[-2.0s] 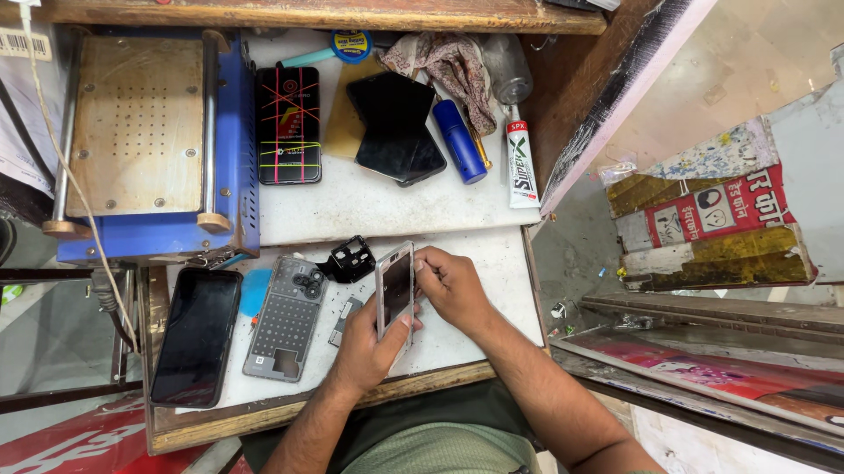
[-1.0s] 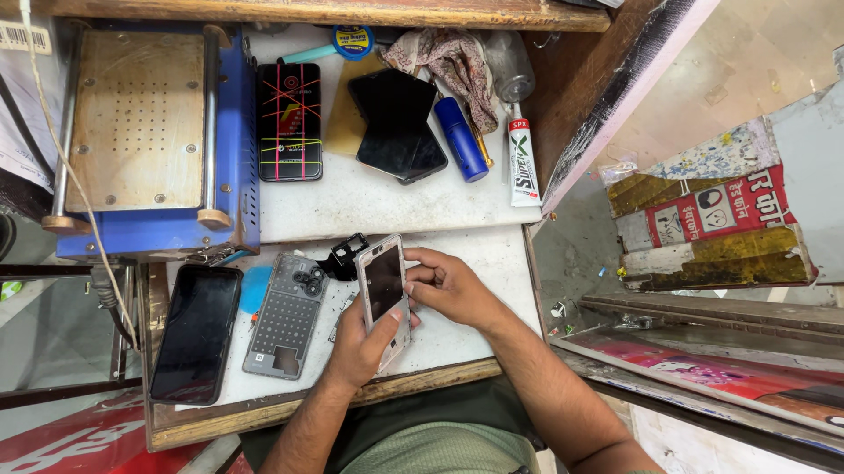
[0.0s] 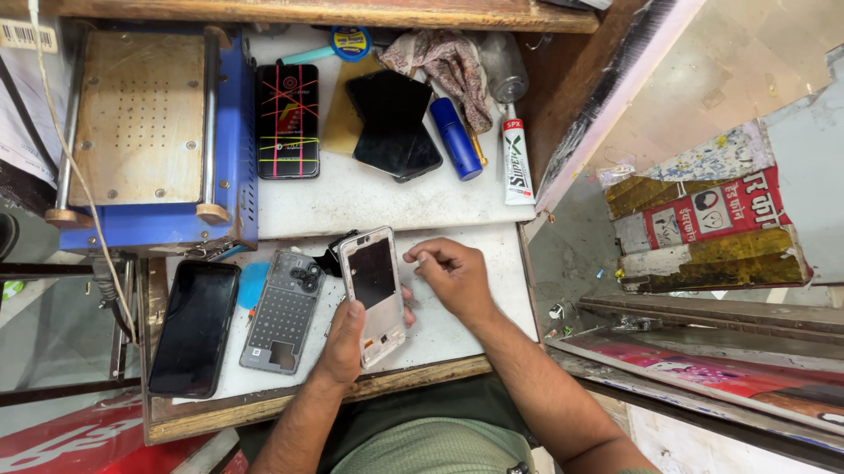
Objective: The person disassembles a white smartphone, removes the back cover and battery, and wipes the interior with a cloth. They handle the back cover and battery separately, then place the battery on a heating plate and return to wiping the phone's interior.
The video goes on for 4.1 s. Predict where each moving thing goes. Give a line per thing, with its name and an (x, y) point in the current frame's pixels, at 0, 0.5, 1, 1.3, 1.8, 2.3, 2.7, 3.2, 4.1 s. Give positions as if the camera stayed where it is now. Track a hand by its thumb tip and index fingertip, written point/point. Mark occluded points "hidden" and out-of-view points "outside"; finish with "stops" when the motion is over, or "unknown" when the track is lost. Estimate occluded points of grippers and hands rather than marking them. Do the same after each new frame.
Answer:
white smartphone body: (374, 295) (195, 122) (142, 94) (132, 113) stops
gray dotted phone back cover: (282, 312) (282, 312) (282, 312) (282, 312) (292, 307) (296, 310) (322, 308) (327, 298) (359, 291)
left hand: (357, 304)/(401, 292) (245, 142)/(176, 93) (204, 125)/(149, 88) (297, 319)/(248, 283) (304, 337)/(253, 287) (299, 334)/(282, 314) (323, 330)/(311, 314) (309, 319)/(320, 301) (324, 263)/(327, 263)
right hand: (422, 257)/(413, 254) (405, 260)/(398, 274) (401, 263)/(392, 256) (394, 273)/(389, 273) (383, 280)/(380, 269) (348, 290)/(342, 275) (349, 287)/(346, 289) (354, 301)/(336, 281) (362, 299)/(351, 289)

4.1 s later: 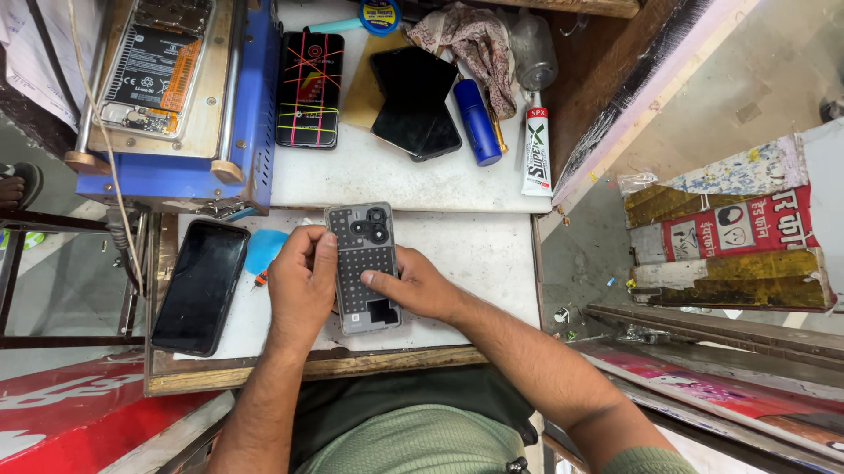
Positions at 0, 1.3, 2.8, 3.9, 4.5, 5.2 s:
gray dotted phone back cover: (364, 267) (368, 281) (382, 273) (378, 275) (395, 239) (388, 232)
left hand: (332, 237)/(336, 238) (311, 236)/(311, 219) (312, 250)/(315, 250) (327, 259)/(326, 261) (272, 425)/(262, 422) (358, 289)/(361, 293)
right hand: (367, 278)/(357, 267) (370, 292)/(359, 287) (387, 281)/(368, 241) (384, 287)/(364, 255) (412, 230)/(393, 205) (385, 257)/(381, 221)

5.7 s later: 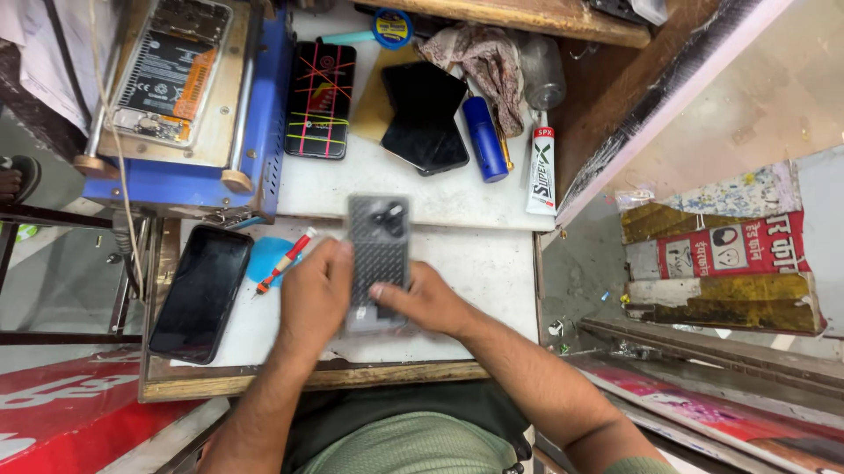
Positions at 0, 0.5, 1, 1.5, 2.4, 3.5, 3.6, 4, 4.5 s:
gray dotted phone back cover: (377, 263) (357, 271) (309, 255) (303, 259) (308, 254) (351, 270) (338, 272) (247, 269) (369, 283)
left hand: (347, 245)/(340, 266) (358, 305)/(360, 297) (358, 278)/(361, 282) (352, 282)/(357, 284) (353, 276)/(364, 286) (346, 292)/(340, 282) (341, 294)/(331, 287) (296, 294)/(296, 297) (388, 315)/(386, 321)
right hand: (374, 291)/(364, 283) (376, 303)/(369, 291) (376, 293)/(366, 277) (386, 263)/(374, 269) (381, 273)/(378, 293) (365, 293)/(369, 287) (365, 294)/(366, 286) (367, 280)/(368, 271) (393, 263)/(396, 274)

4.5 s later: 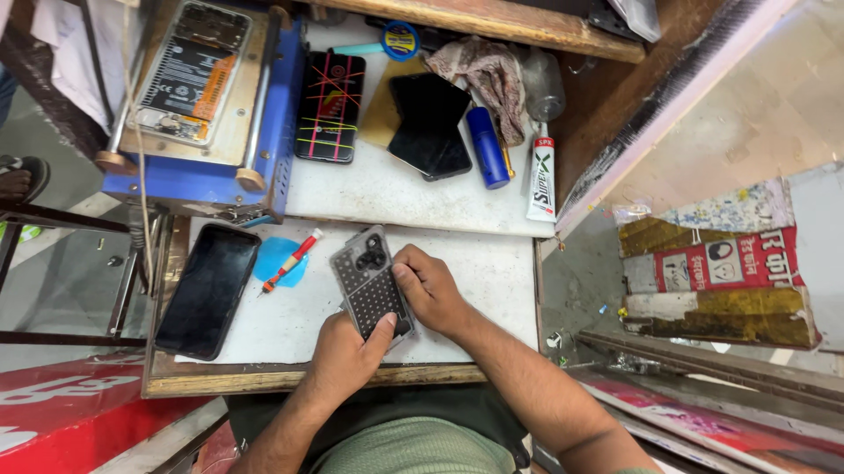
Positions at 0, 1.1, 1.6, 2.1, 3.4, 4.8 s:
gray dotted phone back cover: (371, 286) (231, 248) (264, 282) (357, 301) (280, 307) (280, 307)
left hand: (389, 318)/(387, 325) (287, 271)/(297, 273) (297, 306)/(300, 298) (367, 321)/(367, 319) (400, 312)/(404, 261) (235, 106)/(191, 79)
right hand: (396, 266)/(397, 277) (364, 314)/(372, 319) (406, 264)/(408, 282) (390, 282)/(381, 240) (432, 246)/(383, 218) (424, 226)/(415, 250)

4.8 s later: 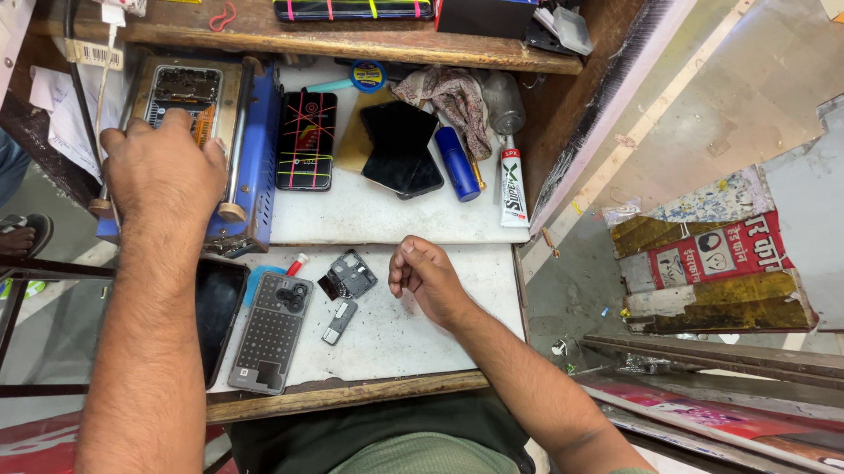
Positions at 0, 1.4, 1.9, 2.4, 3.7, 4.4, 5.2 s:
white smartphone body: (181, 118) (415, 290) (405, 300) (402, 307) (417, 320) stops
left hand: (220, 147)/(178, 127) (379, 291)/(385, 287) (226, 260)/(210, 258) (277, 299)/(274, 289) (400, 265)/(393, 256) (409, 272)/(402, 263) (409, 271)/(406, 261)
right hand: (407, 241)/(402, 266) (465, 228)/(404, 217) (430, 235)/(377, 241) (426, 241)/(375, 239) (417, 262)/(387, 278) (420, 261)/(373, 248) (420, 263)/(374, 255)

